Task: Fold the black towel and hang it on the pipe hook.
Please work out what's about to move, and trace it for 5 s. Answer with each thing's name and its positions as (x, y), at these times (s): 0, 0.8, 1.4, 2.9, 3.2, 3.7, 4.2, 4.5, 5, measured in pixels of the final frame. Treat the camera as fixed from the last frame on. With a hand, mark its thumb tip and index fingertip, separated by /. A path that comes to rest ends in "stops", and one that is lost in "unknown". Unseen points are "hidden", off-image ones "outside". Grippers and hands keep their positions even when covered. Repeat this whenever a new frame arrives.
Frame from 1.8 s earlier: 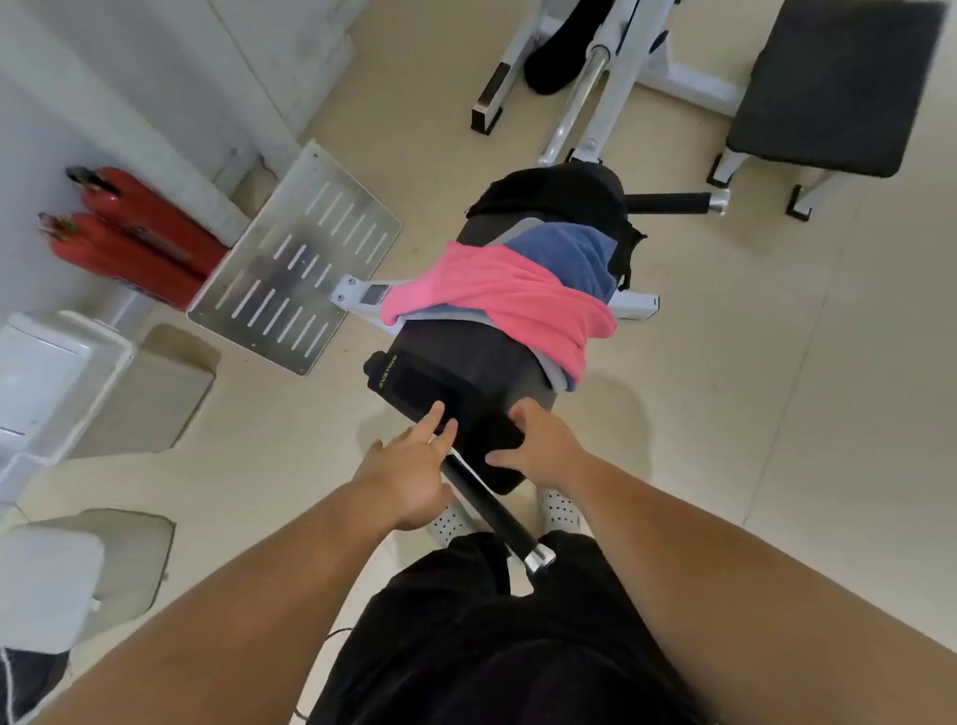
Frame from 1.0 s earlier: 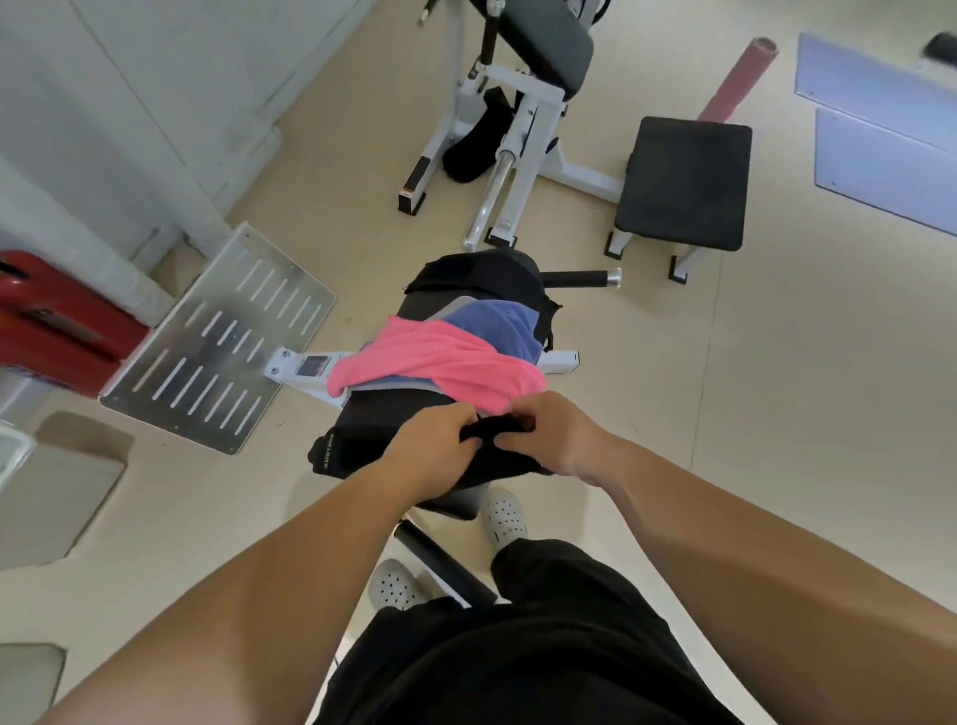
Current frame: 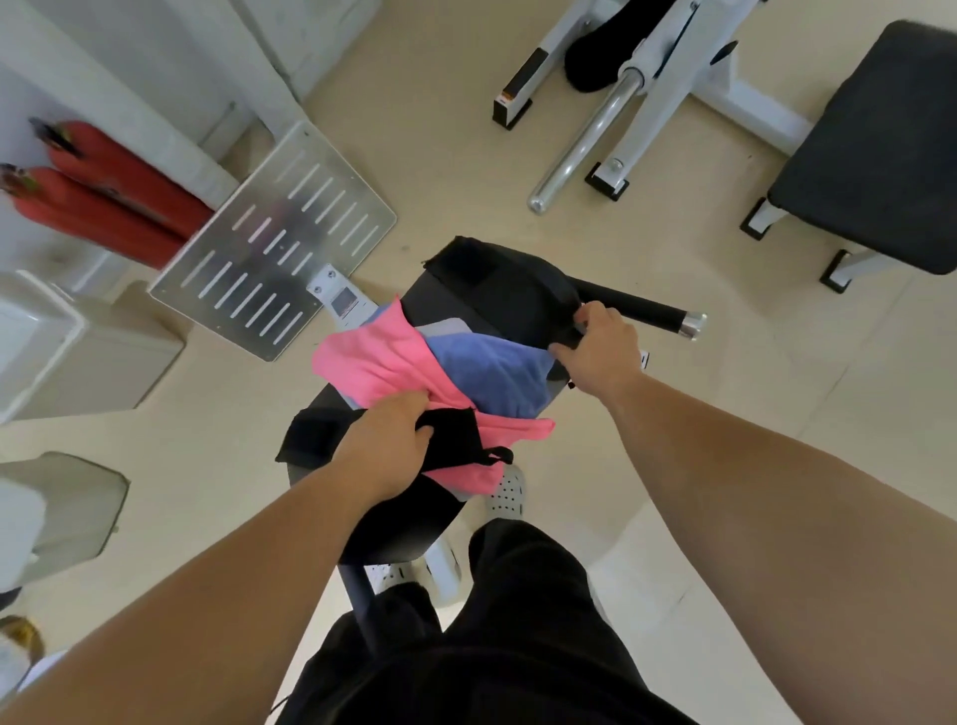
black cloth wrap: (446, 437) (376, 420) (22, 570) outside outside outside outside outside outside
black cloth wrap: (505, 287) (477, 270) outside outside outside outside outside outside outside
left hand: (424, 426)/(426, 408) (343, 431)/(345, 437) outside outside outside outside outside outside outside
right hand: (552, 346)/(576, 320) (489, 225)/(494, 230) outside outside outside outside outside outside outside

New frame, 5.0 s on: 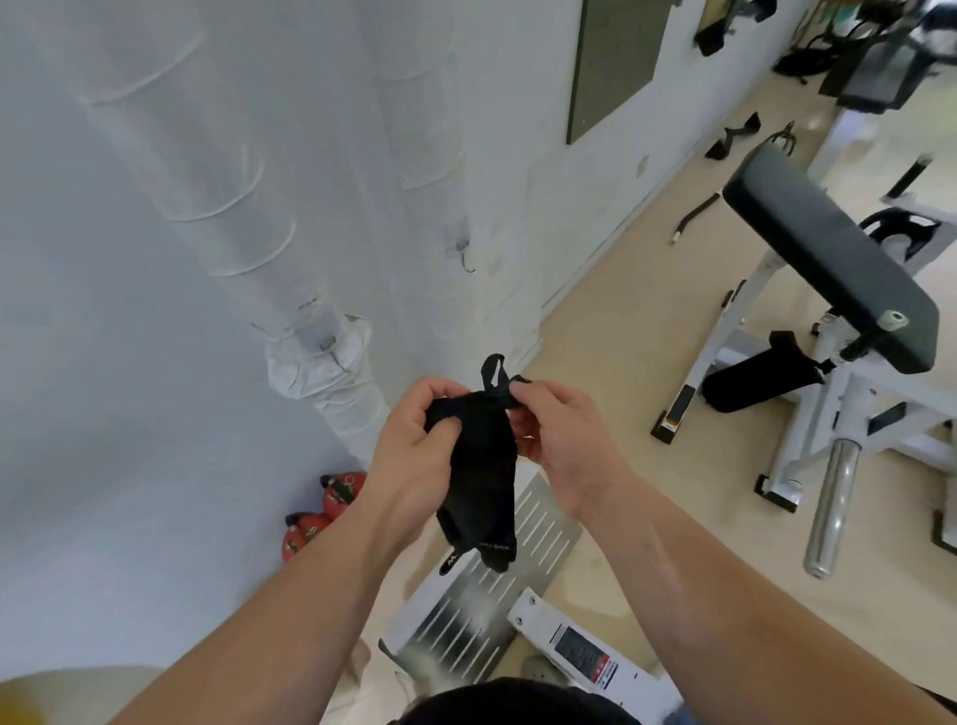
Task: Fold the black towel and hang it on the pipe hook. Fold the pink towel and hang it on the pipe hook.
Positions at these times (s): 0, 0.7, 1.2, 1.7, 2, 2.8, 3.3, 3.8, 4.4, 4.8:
black cloth wrap: (478, 471) (463, 504) (446, 481) (485, 448) (484, 414) (473, 363) (455, 370) (478, 359) stops
black cloth wrap: (486, 468) (470, 501) (455, 478) (496, 449) (488, 412) (477, 363) (457, 368) (482, 356) stops
left hand: (447, 424)/(473, 405) (403, 410)/(417, 412) (358, 404)/(362, 423) (433, 330)/(428, 354) (482, 298)/(485, 308) (459, 278)/(467, 283) (444, 292)/(452, 286) (406, 310)/(409, 312) (463, 431)/(462, 430) (639, 582)/(629, 574)
right hand: (509, 388)/(498, 399) (407, 416)/(413, 404) (366, 412)/(375, 402) (432, 335)/(432, 319) (492, 296)/(490, 285) (472, 271)/(479, 263) (476, 271)/(480, 266) (484, 308)/(484, 310) (543, 479)/(550, 482) (729, 673)/(737, 671)

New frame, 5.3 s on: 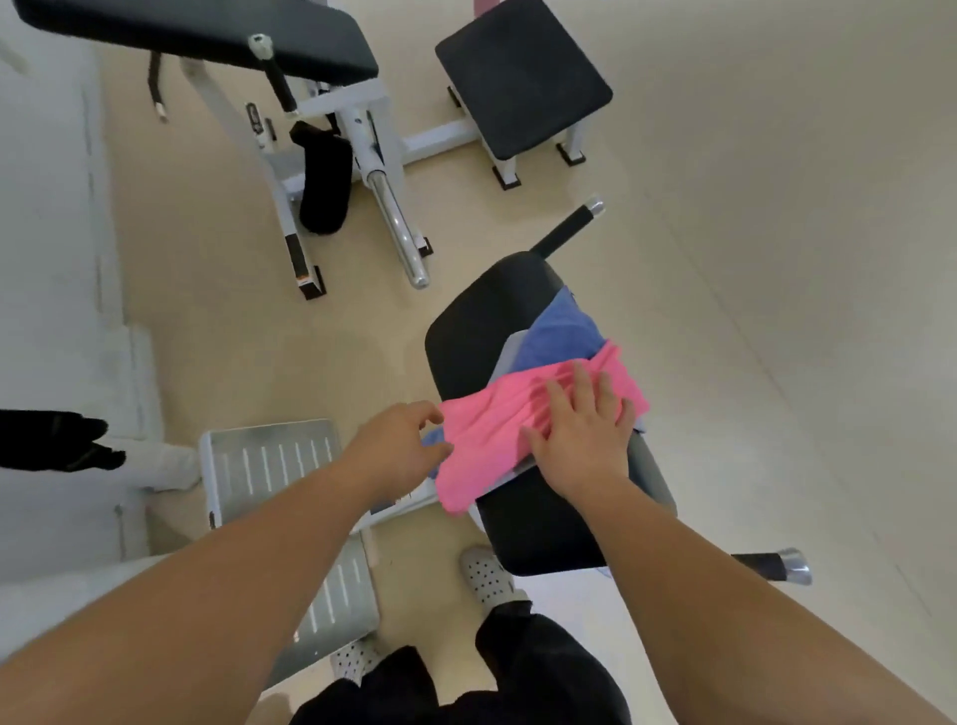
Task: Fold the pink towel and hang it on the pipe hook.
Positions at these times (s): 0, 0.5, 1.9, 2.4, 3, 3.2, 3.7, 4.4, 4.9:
pink towel: (516, 414) (543, 403) (442, 459) outside outside outside outside outside outside
left hand: (449, 442)/(438, 418) (524, 387)/(513, 382) (348, 403)/(348, 408) outside outside outside outside outside outside
right hand: (532, 413)/(551, 369) (533, 429)/(551, 392) (391, 400)/(423, 408) (42, 612)/(97, 588) outside outside outside outside outside

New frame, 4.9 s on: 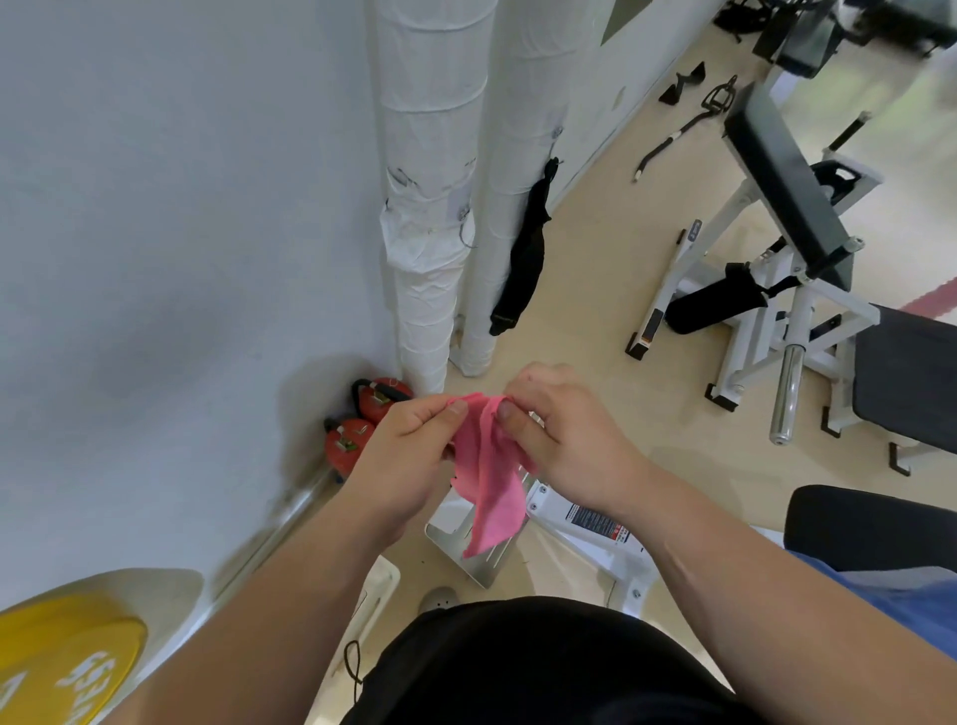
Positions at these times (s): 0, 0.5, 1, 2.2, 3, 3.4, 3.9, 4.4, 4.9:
pink towel: (487, 463) (466, 480) (475, 444) (643, 363) (742, 350) (752, 368) (753, 306) (798, 313) (685, 317)
left hand: (459, 403)/(492, 407) (476, 415)/(499, 433) (435, 367)/(453, 394) (542, 316)/(547, 338) (730, 312)/(727, 341) (738, 318)/(731, 334) (688, 292)/(693, 308) (769, 256)/(836, 202) (633, 244)/(681, 237)
right hand: (498, 398)/(513, 436) (479, 413)/(521, 436) (513, 458)/(535, 451) (710, 312)/(716, 308) (733, 327)/(742, 310) (732, 336)/(732, 317) (777, 271)/(797, 265) (785, 267)/(781, 215) (717, 383)/(702, 362)

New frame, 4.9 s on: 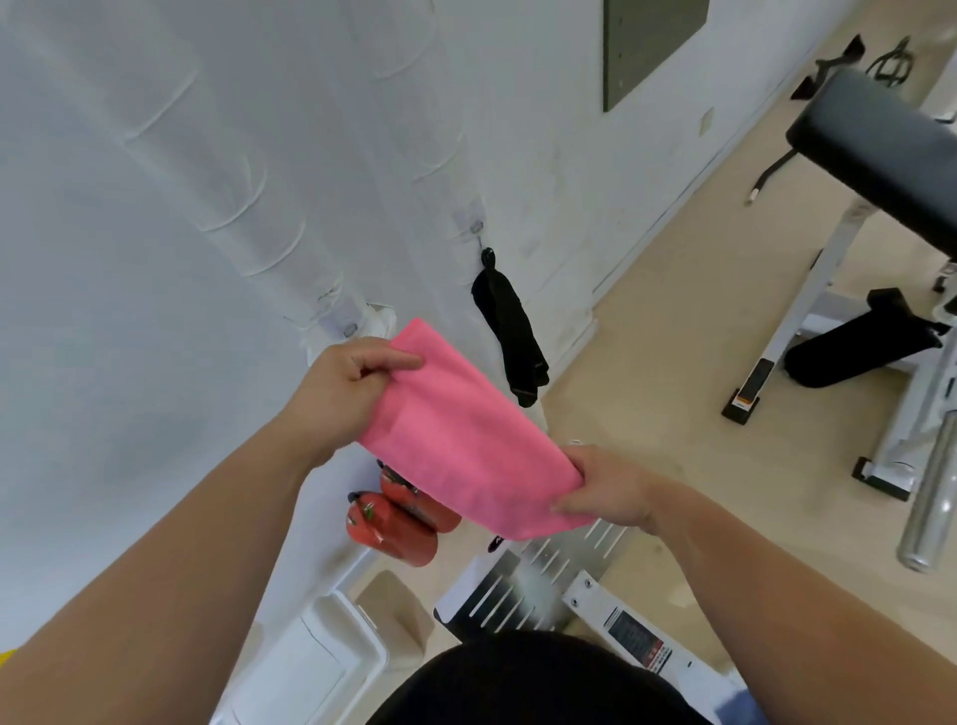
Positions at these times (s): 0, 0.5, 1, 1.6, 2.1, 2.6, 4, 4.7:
pink towel: (473, 438) (486, 450) (478, 462) (449, 454) (466, 453) (456, 451) (371, 360) (360, 349)
left hand: (376, 373)/(423, 362) (362, 442)/(379, 402) (446, 450)/(460, 413) (423, 467)/(450, 416) (392, 425)/(421, 411) (399, 450)/(413, 436) (359, 378)/(338, 351) (358, 359)/(341, 352)
right hand: (555, 510)/(534, 483) (596, 423)/(588, 420) (492, 410)/(496, 412) (471, 445)/(455, 416) (474, 396)/(474, 399) (486, 423)/(459, 418) (381, 342)/(371, 323) (376, 328)/(367, 317)

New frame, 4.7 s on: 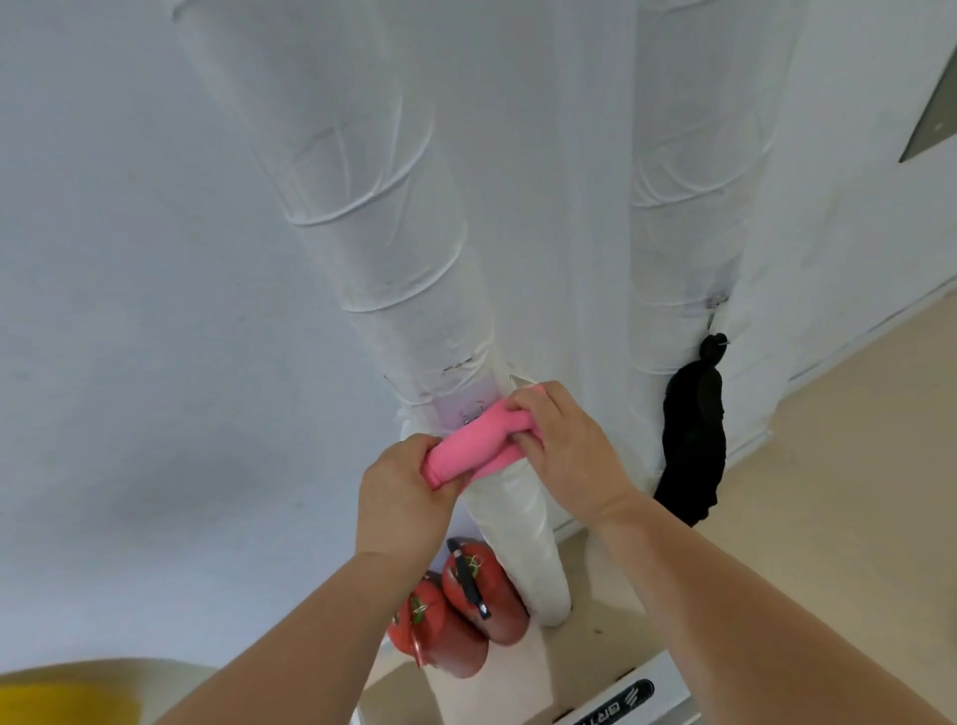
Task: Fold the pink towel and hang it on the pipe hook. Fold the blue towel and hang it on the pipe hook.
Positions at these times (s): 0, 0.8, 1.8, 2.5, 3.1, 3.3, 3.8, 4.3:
left hand: (472, 466)/(450, 445) (506, 448)/(451, 445) (487, 469)/(441, 464) (483, 513)/(425, 428) outside unknown
right hand: (516, 428)/(506, 404) (499, 446)/(499, 402) (520, 434)/(519, 385) (544, 502)/(559, 394) outside unknown

